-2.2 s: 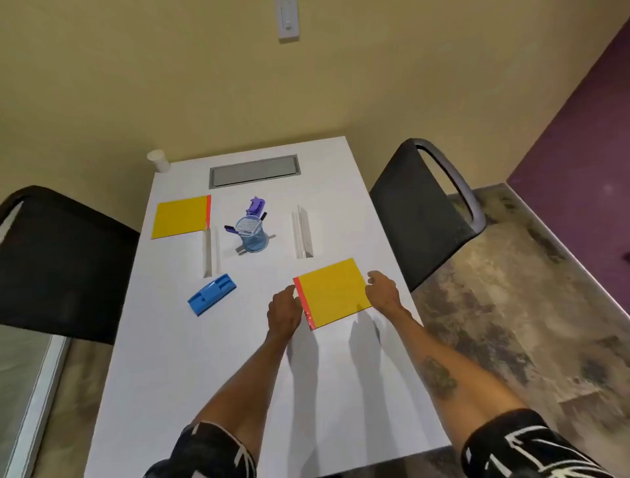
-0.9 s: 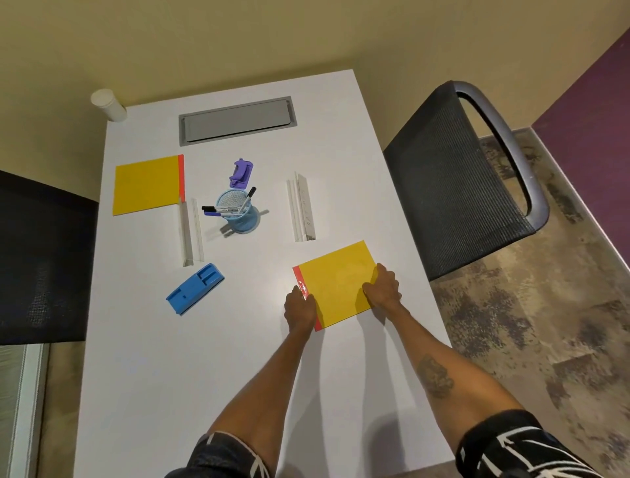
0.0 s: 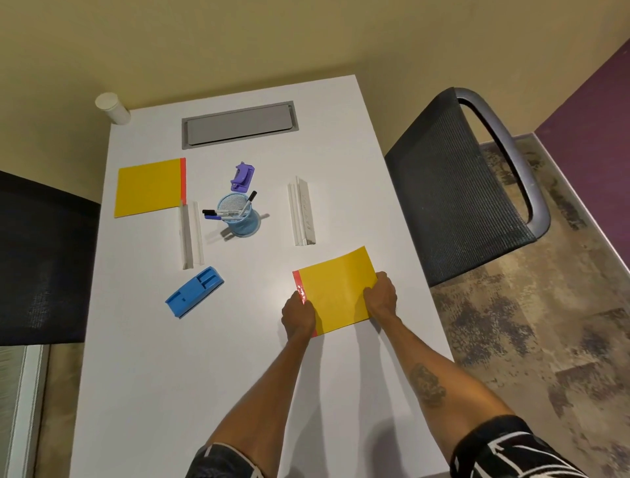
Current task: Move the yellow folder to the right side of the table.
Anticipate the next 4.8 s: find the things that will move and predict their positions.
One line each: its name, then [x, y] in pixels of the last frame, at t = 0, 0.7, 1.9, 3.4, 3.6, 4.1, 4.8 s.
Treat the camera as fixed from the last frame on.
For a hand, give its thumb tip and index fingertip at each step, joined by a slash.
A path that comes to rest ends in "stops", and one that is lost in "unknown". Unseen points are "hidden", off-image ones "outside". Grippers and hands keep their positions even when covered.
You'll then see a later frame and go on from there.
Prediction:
yellow folder with red edge: [337, 290] [345, 295] [477, 263] [425, 22] [406, 25] [341, 45] [316, 64]
left hand: [303, 301]/[305, 299] [317, 309]/[305, 302] [431, 298]/[410, 283] [409, 49]/[392, 53] [397, 51]/[380, 56] [334, 69]/[322, 73] [318, 86]/[307, 93]
right hand: [374, 291]/[375, 282] [381, 282]/[377, 279] [545, 240]/[527, 235] [437, 2]/[430, 14] [415, 6]/[413, 17] [346, 30]/[343, 37] [316, 55]/[319, 49]

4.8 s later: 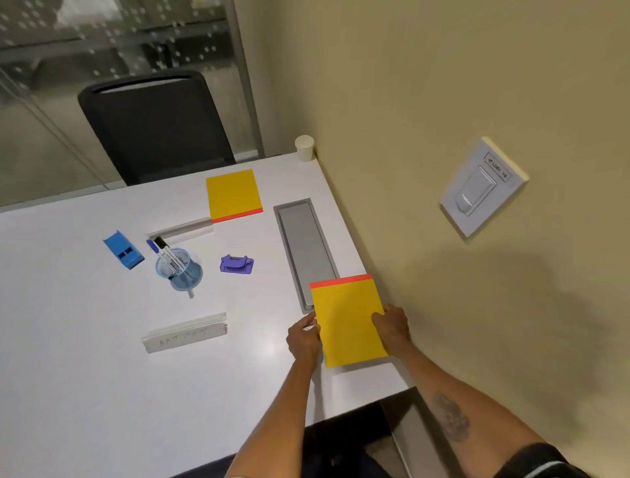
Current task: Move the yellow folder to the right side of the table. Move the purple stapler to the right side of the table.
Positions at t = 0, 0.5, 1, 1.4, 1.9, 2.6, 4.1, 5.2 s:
purple stapler: [236, 264] [236, 264] [236, 264] [236, 264] [236, 264] [236, 264] [234, 262] [261, 249]
left hand: [320, 328]/[316, 316] [324, 325]/[331, 317] [325, 321]/[325, 313] [327, 324]/[330, 326] [329, 319]/[333, 319] [272, 277]/[271, 277] [230, 270]/[237, 268] [254, 254]/[262, 255]
right hand: [379, 320]/[383, 321] [375, 313]/[377, 314] [373, 312]/[377, 309] [373, 314]/[378, 310] [370, 314]/[379, 308] [310, 268]/[315, 254] [246, 258]/[249, 251] [263, 254]/[268, 251]

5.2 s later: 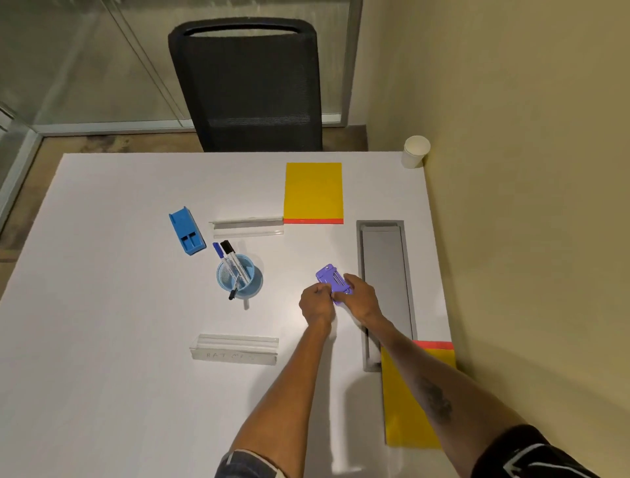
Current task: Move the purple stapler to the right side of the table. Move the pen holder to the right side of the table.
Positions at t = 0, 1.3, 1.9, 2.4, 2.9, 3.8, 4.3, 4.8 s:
purple stapler: [334, 281] [430, 303] [430, 309] stops
blue mesh pen holder with markers: [239, 276] [239, 276] [239, 276] [239, 276] [239, 276] [239, 276] [242, 270] [317, 252]
left hand: [326, 291]/[335, 294] [429, 311]/[427, 301] [431, 317]/[429, 307] [391, 307]/[400, 314] [277, 306]/[288, 307] [204, 286]/[206, 281] [219, 276]/[217, 272] [297, 256]/[300, 250]
right hand: [337, 295]/[343, 290] [429, 314]/[433, 308] [430, 319]/[435, 314] [419, 303]/[432, 291] [327, 287]/[328, 278] [260, 272]/[259, 266] [258, 270]/[253, 265] [336, 254]/[332, 248]

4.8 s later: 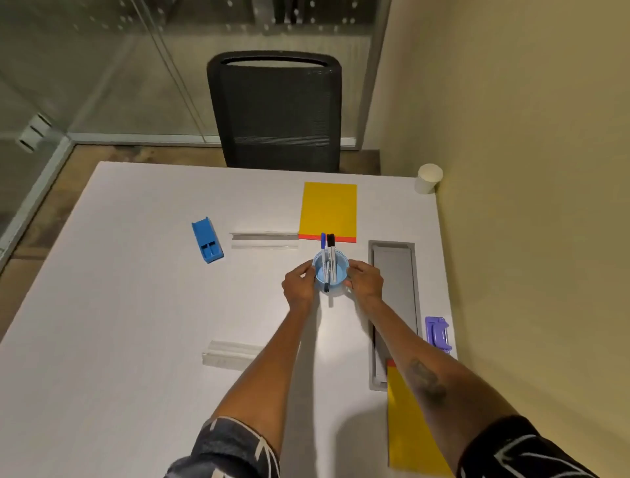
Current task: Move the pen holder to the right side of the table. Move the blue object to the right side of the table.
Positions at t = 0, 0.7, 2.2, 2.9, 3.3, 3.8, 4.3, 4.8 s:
blue mesh pen holder with markers: [330, 268] [430, 287] [441, 291] stops
blue rectangular plastic tray: [208, 239] [208, 239] [208, 239] [208, 239] [208, 239] [208, 239] [205, 239] [213, 257]
left hand: [312, 270]/[315, 265] [423, 289]/[426, 278] [375, 302]/[372, 290] [257, 283]/[257, 271] [212, 280]/[207, 269] [197, 269]/[187, 260] [197, 255]/[204, 254] [200, 270]/[210, 266]
right hand: [349, 270]/[345, 264] [453, 294]/[443, 286] [420, 322]/[419, 318] [297, 273]/[295, 266] [244, 266]/[242, 258] [217, 264]/[220, 248] [207, 262]/[203, 246] [220, 265]/[221, 260]

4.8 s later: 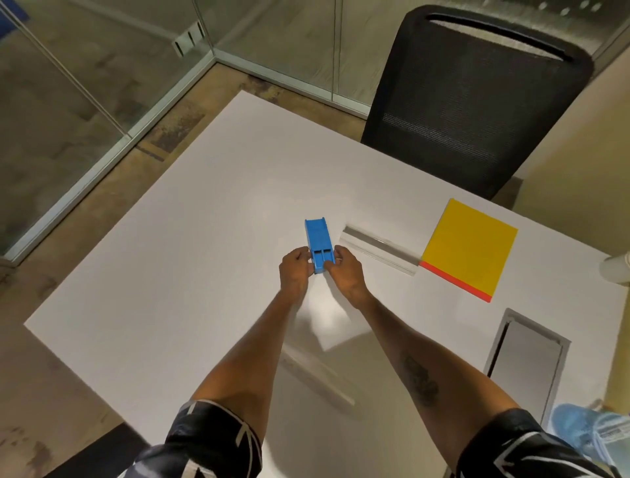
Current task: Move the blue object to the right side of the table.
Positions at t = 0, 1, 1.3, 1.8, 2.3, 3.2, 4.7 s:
blue rectangular plastic tray: [319, 243] [424, 298] [503, 300] [601, 316] [625, 349] [602, 373] [605, 373]
left hand: [305, 257]/[315, 255] [422, 308]/[429, 331] [486, 330]/[478, 326] [468, 369]/[466, 329] [453, 381]/[464, 328] [450, 379]/[464, 329] [471, 323]/[466, 287]
right hand: [329, 262]/[329, 255] [418, 323]/[438, 322] [497, 323]/[519, 328] [595, 338]/[614, 346] [615, 360]/outside [597, 388]/[619, 388] [534, 319]/[536, 303]

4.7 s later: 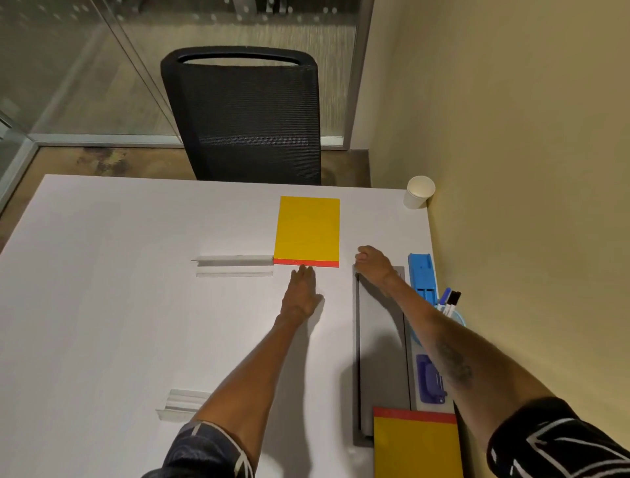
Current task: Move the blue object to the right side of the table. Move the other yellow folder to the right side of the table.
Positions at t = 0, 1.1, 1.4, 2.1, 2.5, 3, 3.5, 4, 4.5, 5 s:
yellow folder with red edge: [307, 231] [308, 231] [316, 233] [322, 223] [341, 272] [344, 315] [339, 321] [358, 360] [383, 431] outside
left hand: [321, 292]/[308, 264] [315, 291]/[308, 262] [316, 289]/[312, 264] [322, 267]/[315, 248] [315, 262]/[308, 243] [315, 308]/[322, 305] [289, 339]/[295, 328] [309, 378]/[307, 359] [335, 445]/[334, 421] outside/[370, 474]
right hand: [357, 266]/[360, 251] [337, 264]/[335, 256] [338, 265]/[335, 264] [349, 231]/[349, 227] [354, 240]/[350, 240] [360, 273]/[359, 269] [411, 326]/[426, 306] [412, 386]/[411, 368] [438, 449]/[436, 449] outside

